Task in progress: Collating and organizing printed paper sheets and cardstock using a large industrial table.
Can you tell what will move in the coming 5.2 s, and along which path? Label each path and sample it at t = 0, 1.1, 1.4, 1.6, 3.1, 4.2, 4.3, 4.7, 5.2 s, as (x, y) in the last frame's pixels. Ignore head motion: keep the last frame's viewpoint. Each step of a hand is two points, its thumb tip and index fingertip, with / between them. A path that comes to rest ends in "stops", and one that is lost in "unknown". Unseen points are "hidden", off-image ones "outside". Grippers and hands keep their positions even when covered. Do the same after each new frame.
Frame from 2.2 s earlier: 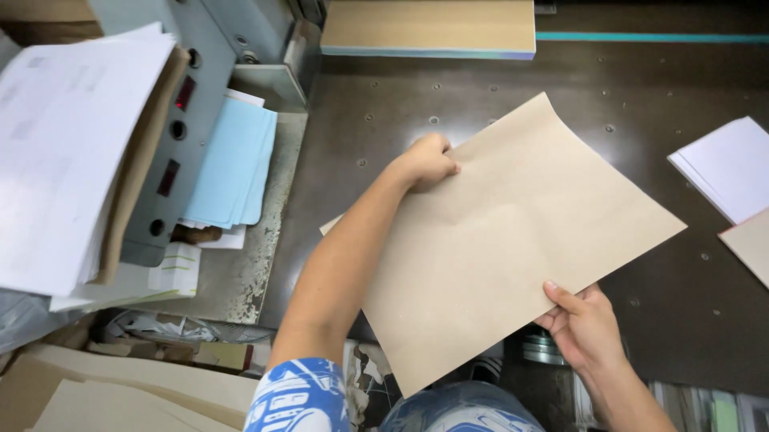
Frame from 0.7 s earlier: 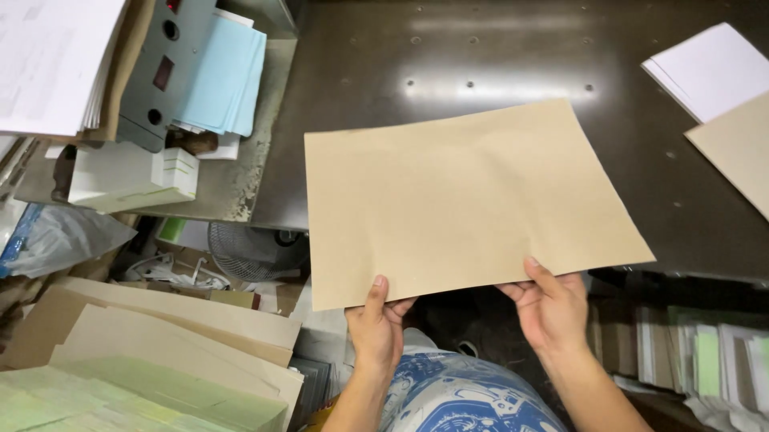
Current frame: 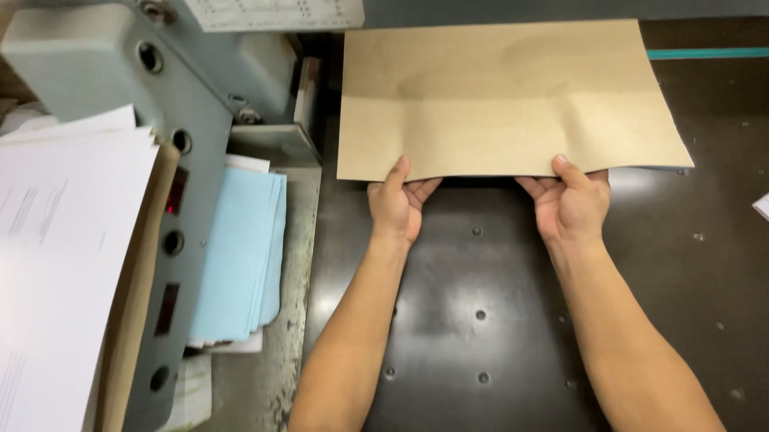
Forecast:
paper stack with brown cover and green sheets: (505, 106) (462, 49) (460, 37) (461, 43) (596, 256) (738, 399) (705, 425) (634, 321) (619, 386)
left hand: (402, 159)/(411, 150) (379, 35)/(389, 42) (383, 26)/(385, 41) (380, 29)/(387, 42) (454, 258)/(428, 226) (409, 420)/(402, 416) (416, 421)/outside outside (497, 396)/(589, 383)
right hand: (561, 161)/(580, 132) (513, 19)/(495, 19) (514, 31)/(501, 38) (511, 33)/(500, 40) (740, 288)/(713, 264) outside outside unknown

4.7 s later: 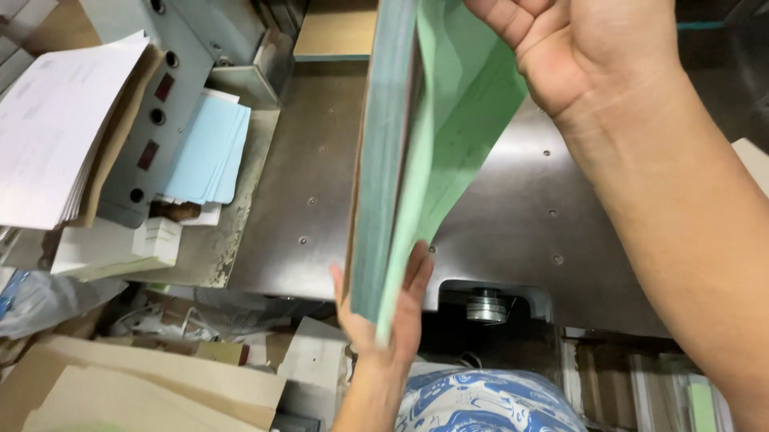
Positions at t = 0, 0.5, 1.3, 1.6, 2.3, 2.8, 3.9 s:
paper stack with brown cover and green sheets: (415, 132) (438, 194) (468, 272) (449, 265) (451, 221) (433, 153) (428, 168)
left hand: (351, 262)/(389, 235) (373, 219)/(440, 212) (319, 234)/(326, 227) (311, 238)/(314, 228) (332, 220)/(328, 217) (299, 185)/(286, 176) (229, 231)/(214, 210)

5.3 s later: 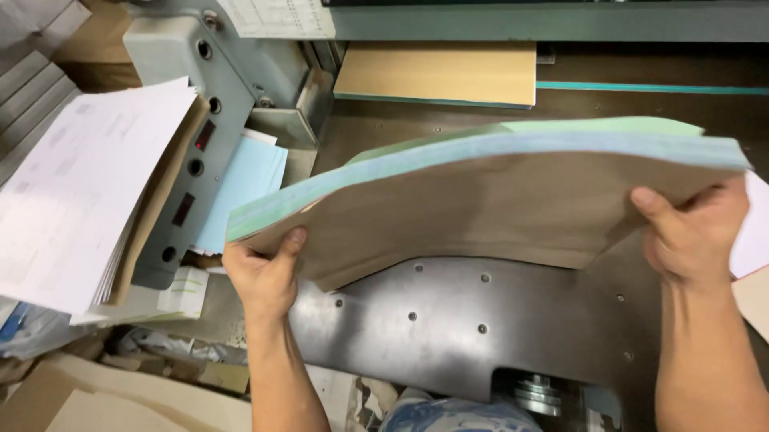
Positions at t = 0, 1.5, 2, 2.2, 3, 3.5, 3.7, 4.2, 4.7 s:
paper stack with brown cover and green sheets: (481, 198) (438, 283) (482, 282) (470, 282) (462, 271) (473, 269) (476, 216) (441, 165) (466, 179)
right hand: (631, 185)/(665, 141) (495, 188)/(495, 181) (494, 187)/(488, 161) (550, 284)/(560, 275) (521, 225)/(527, 206) (507, 189)/(509, 180) (567, 169)/(560, 162) (556, 176)/(561, 157) (563, 186)/(580, 138)

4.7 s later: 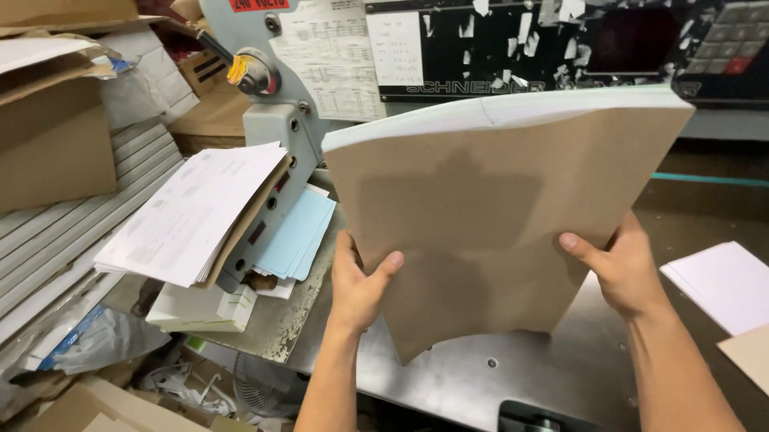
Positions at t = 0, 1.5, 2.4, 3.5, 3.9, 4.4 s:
paper stack with brown cover and green sheets: (487, 222) (501, 276) (495, 302) (488, 310) (498, 324) (493, 329)
left hand: (401, 249)/(381, 220) (432, 239)/(419, 227) (484, 241)/(472, 237) (488, 252)/(478, 243) (508, 265)/(504, 252) (515, 273)/(513, 252)
right hand: (556, 233)/(569, 204) (542, 307)/(551, 289) (537, 340)/(548, 324) (552, 273)/(547, 260) outside/(678, 422) outside

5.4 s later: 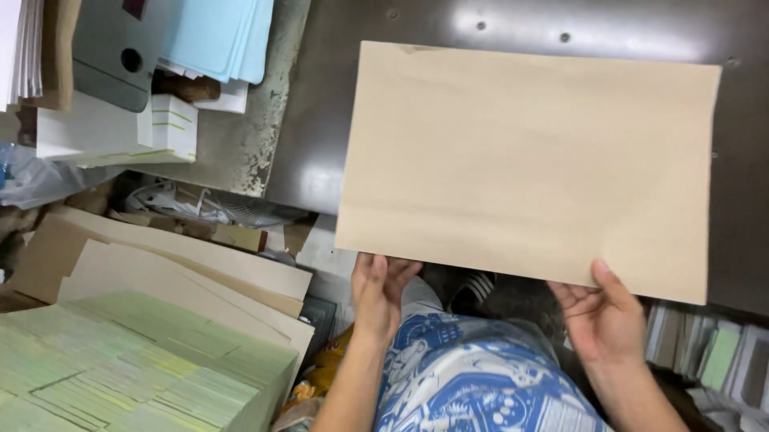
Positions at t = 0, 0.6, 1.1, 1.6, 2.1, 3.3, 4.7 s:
paper stack with brown cover and green sheets: (529, 168) (533, 174) (560, 17) outside outside outside outside
left hand: (385, 253)/(389, 241) (382, 243)/(394, 239) (366, 131)/(373, 123) outside outside outside outside
right hand: (602, 266)/(587, 248) (610, 273)/(624, 244) (646, 128)/(652, 93) outside outside outside outside

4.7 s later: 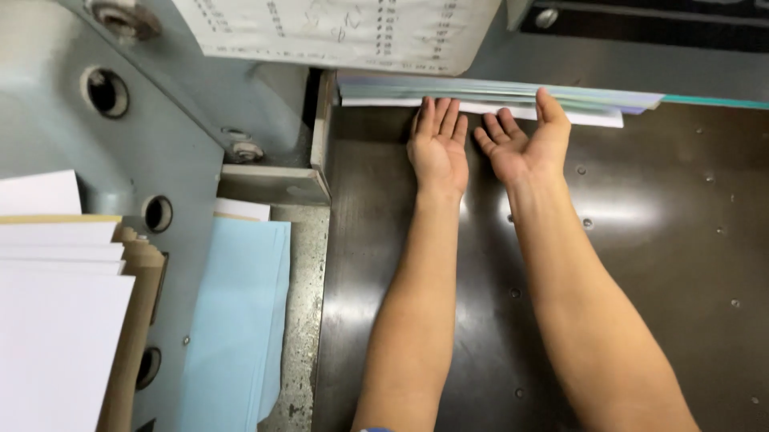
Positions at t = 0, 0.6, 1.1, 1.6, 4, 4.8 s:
paper stack with brown cover and green sheets: (499, 91) (508, 103) (601, 236) outside outside outside
paper stack with brown cover and blue edges: (493, 109) (551, 126) (595, 255) outside outside outside
left hand: (425, 105)/(434, 95) (455, 104)/(463, 133) outside (559, 419)/(538, 360) outside outside
right hand: (549, 94)/(542, 98) (510, 96)/(501, 96) (700, 274)/(673, 266) outside/(705, 392) unknown

